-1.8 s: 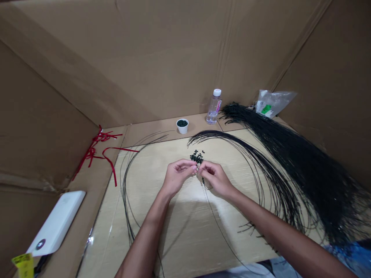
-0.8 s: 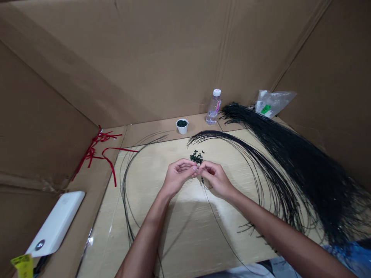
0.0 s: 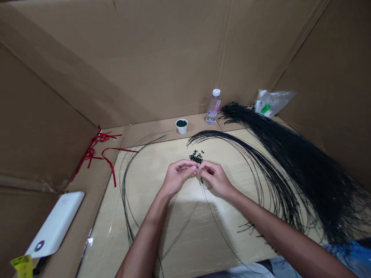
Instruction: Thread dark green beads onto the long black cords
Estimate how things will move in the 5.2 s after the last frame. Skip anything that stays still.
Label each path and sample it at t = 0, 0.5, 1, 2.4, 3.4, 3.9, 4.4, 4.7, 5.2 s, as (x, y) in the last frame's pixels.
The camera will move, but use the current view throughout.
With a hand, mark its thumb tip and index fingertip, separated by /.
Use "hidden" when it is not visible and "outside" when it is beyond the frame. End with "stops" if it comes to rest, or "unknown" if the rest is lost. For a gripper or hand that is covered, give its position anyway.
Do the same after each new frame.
left hand: (199, 169)/(197, 166) (198, 169)/(197, 166) (198, 169)/(196, 165) (197, 168)/(195, 163) (193, 162)/(192, 165) stops
right hand: (197, 170)/(198, 176) (197, 171)/(198, 176) (198, 172)/(200, 177) (195, 169)/(198, 175) (199, 174)/(200, 176) (200, 166)/(202, 170) (204, 162)/(207, 167) (201, 166)/(203, 170) (198, 170)/(201, 175)

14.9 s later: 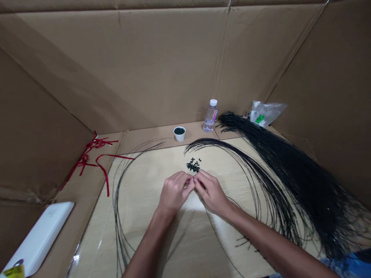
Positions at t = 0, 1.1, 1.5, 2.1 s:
long black cord with beads: (214, 229) (218, 231) (219, 232) (222, 236)
left hand: (191, 179)/(192, 184) (183, 174)/(184, 177) (192, 180)/(195, 171) (195, 183)/(197, 182)
right hand: (195, 179)/(193, 188) (195, 181)/(198, 189) (195, 178)/(196, 188) (193, 182)/(191, 175)

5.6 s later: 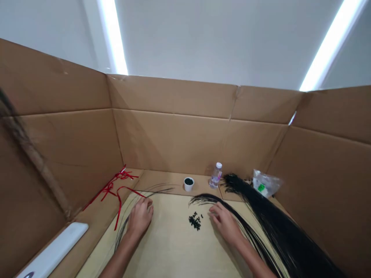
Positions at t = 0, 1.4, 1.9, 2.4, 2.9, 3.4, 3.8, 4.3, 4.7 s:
long thin black cord: (125, 220) (204, 151) (261, 137) (186, 198) (150, 262) (166, 258) (168, 257) (167, 271) (166, 270)
right hand: (214, 213)/(210, 213) (295, 126)/(294, 128) unknown

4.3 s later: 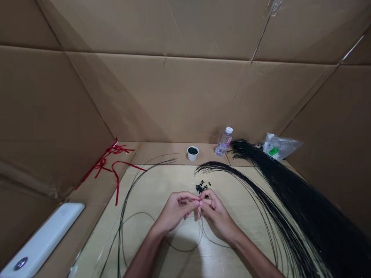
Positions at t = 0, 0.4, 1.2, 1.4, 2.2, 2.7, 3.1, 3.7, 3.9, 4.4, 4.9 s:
long thin black cord: (173, 247) (172, 246) (174, 240) (173, 242) (178, 248) (174, 250) (174, 249) (173, 247) (174, 244) (175, 241) (179, 235)
dark green bead: hidden hidden hidden hidden hidden hidden hidden (193, 214) (193, 214) (197, 209) (200, 196)
left hand: (201, 202)/(202, 203) (201, 199)/(199, 202) (198, 195)/(196, 195) (198, 187)/(197, 186) (211, 186)/(213, 183) (196, 187)/(198, 186) (199, 190)/(201, 193) (186, 204)/(191, 206) (187, 213)/(192, 212) (196, 208)/(198, 212) (202, 197)/(201, 194)
right hand: (201, 200)/(202, 200) (201, 198)/(199, 201) (197, 202)/(198, 208) (198, 210)/(201, 213) (199, 221)/(203, 219) (204, 229)/(201, 227) (204, 228)/(202, 227) (205, 225)/(205, 224) (205, 219)/(204, 218) (206, 215)/(205, 215) (207, 209)/(208, 211)

